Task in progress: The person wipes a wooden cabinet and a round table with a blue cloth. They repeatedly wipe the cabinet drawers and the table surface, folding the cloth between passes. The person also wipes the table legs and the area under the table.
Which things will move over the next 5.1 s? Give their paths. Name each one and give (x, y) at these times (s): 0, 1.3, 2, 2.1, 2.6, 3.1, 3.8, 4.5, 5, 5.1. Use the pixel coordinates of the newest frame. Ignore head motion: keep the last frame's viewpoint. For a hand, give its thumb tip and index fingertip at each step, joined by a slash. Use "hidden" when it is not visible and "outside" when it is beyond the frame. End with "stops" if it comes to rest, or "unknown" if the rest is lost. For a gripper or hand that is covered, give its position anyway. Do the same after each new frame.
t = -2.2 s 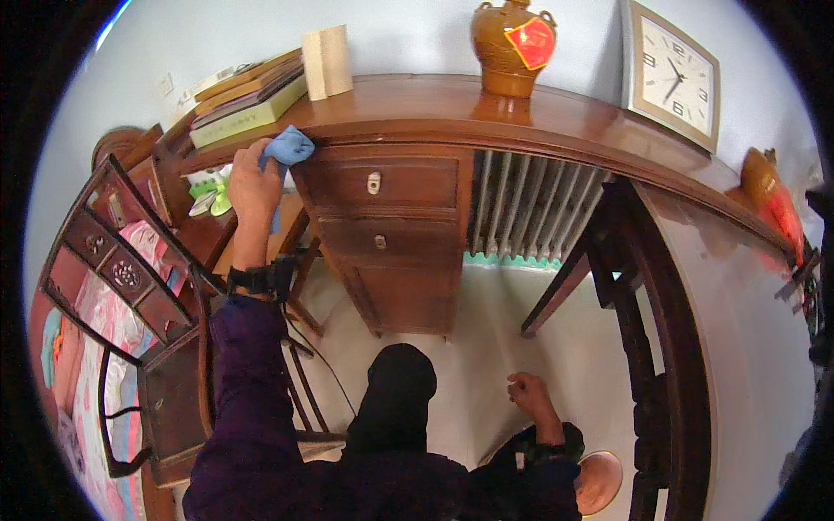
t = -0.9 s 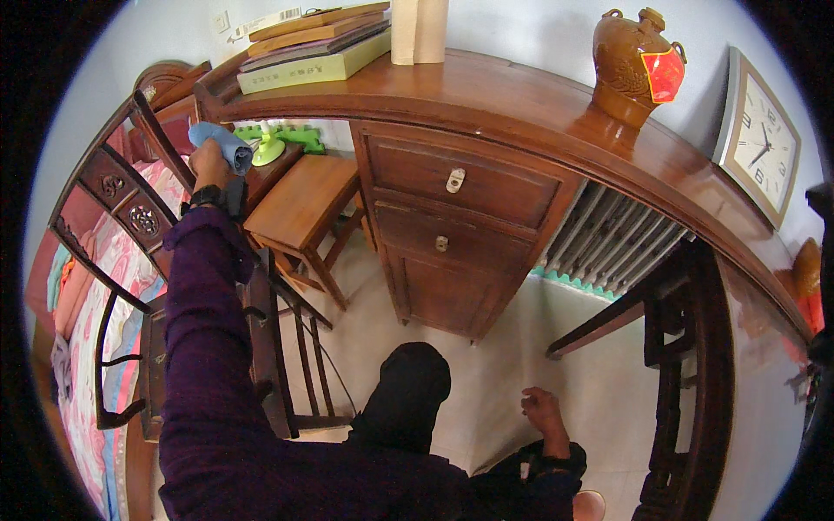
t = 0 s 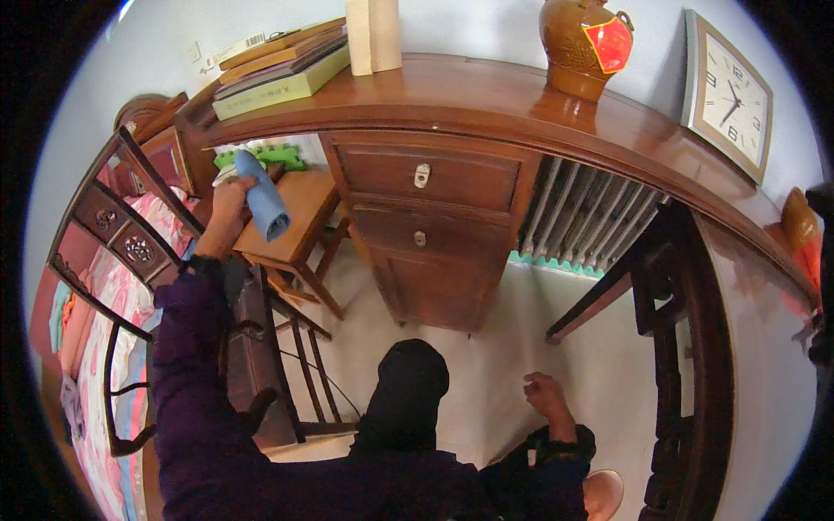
blue cloth: (263, 198) (281, 227) (284, 240) (284, 240) (283, 243) (285, 243) stops
left hand: (252, 175)/(254, 175) (282, 212)/(279, 202) (286, 229)/(282, 217) (286, 229)/(282, 218) (287, 231)/(282, 222) (289, 231)/(279, 218) (290, 226)/(279, 213) (291, 222)/(286, 194) (292, 229)/(293, 204) (292, 232)/(295, 212)

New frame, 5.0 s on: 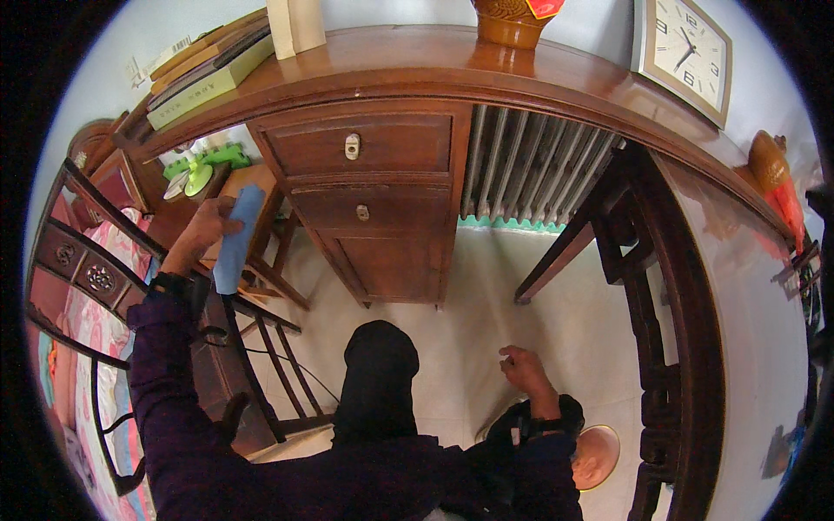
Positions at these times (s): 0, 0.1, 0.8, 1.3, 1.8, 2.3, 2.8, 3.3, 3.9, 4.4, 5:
blue cloth: (238, 238) (238, 240) (258, 213) (284, 181) (288, 183) (345, 176) (400, 173) (446, 193) (375, 214) (306, 203) (461, 210)
left hand: (238, 226)/(237, 200) (239, 229)/(239, 208) (251, 198)/(247, 183) (276, 165)/(263, 151) (278, 167)/(264, 156) (331, 145)/(318, 147) (388, 138)/(373, 149) (439, 172)/(413, 153) (366, 193)/(345, 171) (289, 187)/(279, 186) (447, 194)/(438, 196)

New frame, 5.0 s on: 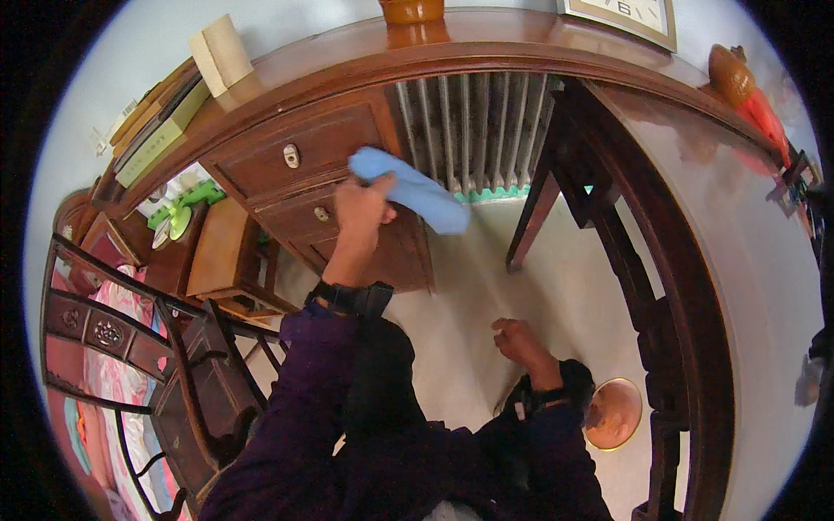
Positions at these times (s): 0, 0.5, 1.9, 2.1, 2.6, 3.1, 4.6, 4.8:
blue cloth: (410, 189) (441, 311) (395, 194) (407, 223) (404, 199) (279, 224) (487, 298) (479, 293)
left hand: (393, 177)/(386, 181) (440, 296)/(435, 288) (413, 300)/(416, 305) (404, 299)/(406, 302) (390, 297)/(392, 301) (391, 306)/(388, 303) (395, 332)/(396, 335) (395, 332)/(396, 335)
right hand: (497, 339)/(494, 327) (492, 324)/(491, 311) (408, 205)/(406, 174) (423, 234)/(417, 210) (407, 208)/(408, 182) (289, 229)/(277, 209) (490, 279)/(491, 265) (482, 271)/(483, 261)

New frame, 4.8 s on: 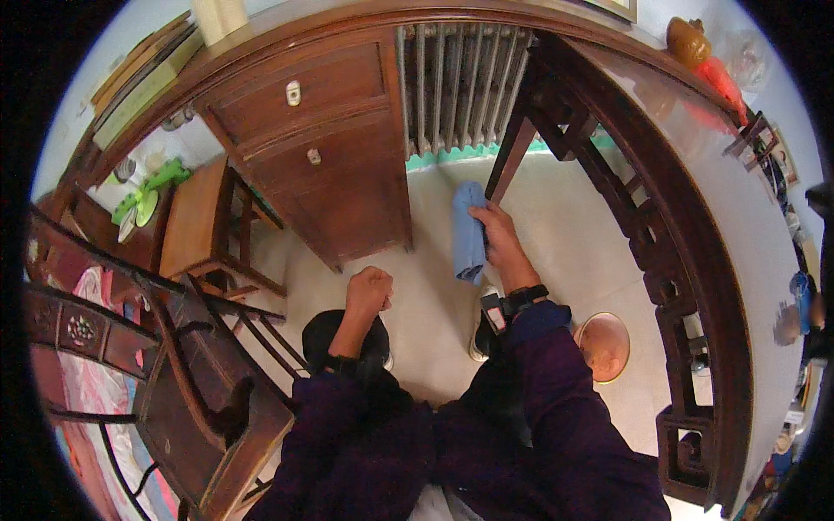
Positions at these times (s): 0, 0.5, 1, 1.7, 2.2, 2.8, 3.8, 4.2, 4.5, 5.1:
blue cloth: (468, 232) (413, 93) (410, 198) (401, 91) (387, 96) (405, 173) (405, 169) (418, 213) (412, 266) (423, 251)
left hand: (389, 279)/(390, 282) (381, 265)/(381, 270) (379, 257)/(379, 262) (376, 250)/(375, 256) (377, 250)/(378, 254) (380, 255)/(379, 259) (385, 261)/(384, 262) (386, 269)/(386, 272) (386, 272)/(385, 274) (365, 253)/(366, 253)
right hand: (471, 208)/(468, 202) (421, 67)/(425, 50) (403, 178)/(404, 172) (400, 66)/(393, 66) (386, 88)/(385, 88) (402, 156)/(398, 154) (407, 159)/(402, 154) (413, 196)/(411, 192) (411, 252)/(409, 247) (419, 233)/(413, 236)

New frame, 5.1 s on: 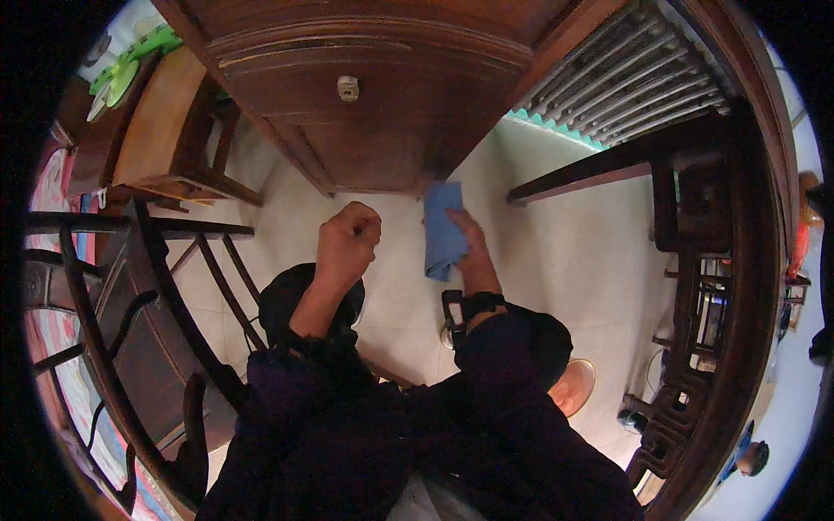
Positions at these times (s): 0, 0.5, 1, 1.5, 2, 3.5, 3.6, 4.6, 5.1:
blue cloth: (443, 231) (399, 247) (400, 263) (347, 225) (394, 226) (279, 143) (276, 143) (431, 248) (436, 284)
left hand: (375, 227)/(377, 227) (393, 236)/(380, 228) (406, 239)/(400, 236) (336, 226)/(332, 217) (405, 214)/(401, 202) (272, 147)/(254, 130) (268, 142)/(250, 129) (438, 240)/(436, 215) (445, 276)/(437, 253)
right hand: (448, 210)/(438, 203) (404, 241)/(405, 214) (433, 269)/(438, 244) (490, 278)/(488, 258) (490, 278)/(486, 258) (485, 271)/(482, 253) (485, 270)/(481, 254) (478, 269)/(482, 242) (453, 270)/(460, 243)

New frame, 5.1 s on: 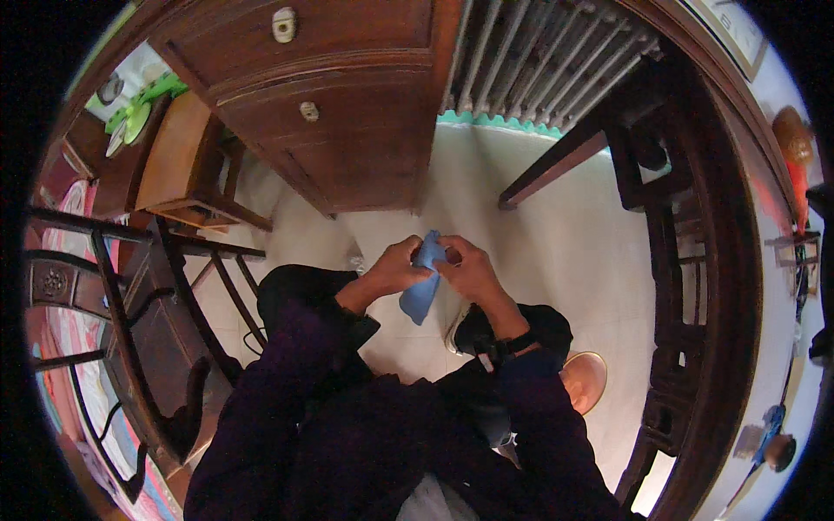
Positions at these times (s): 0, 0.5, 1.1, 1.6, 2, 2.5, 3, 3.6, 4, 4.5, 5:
left hand: (429, 272)/(422, 253) (439, 266)/(437, 249) (436, 279)/(437, 263) (440, 274)/(436, 255) (434, 257)/(437, 255) (441, 255)/(445, 259) (441, 248)/(448, 257) (442, 263)/(443, 262) (441, 276)/(453, 274) (434, 289)/(452, 279) (427, 291)/(449, 276)
right hand: (436, 266)/(440, 241) (448, 260)/(440, 237) (441, 264)/(441, 232) (442, 259)/(445, 251) (441, 245)/(438, 248) (443, 250)/(442, 238) (455, 248)/(450, 226) (454, 254)/(449, 226) (463, 257)/(453, 229) stops

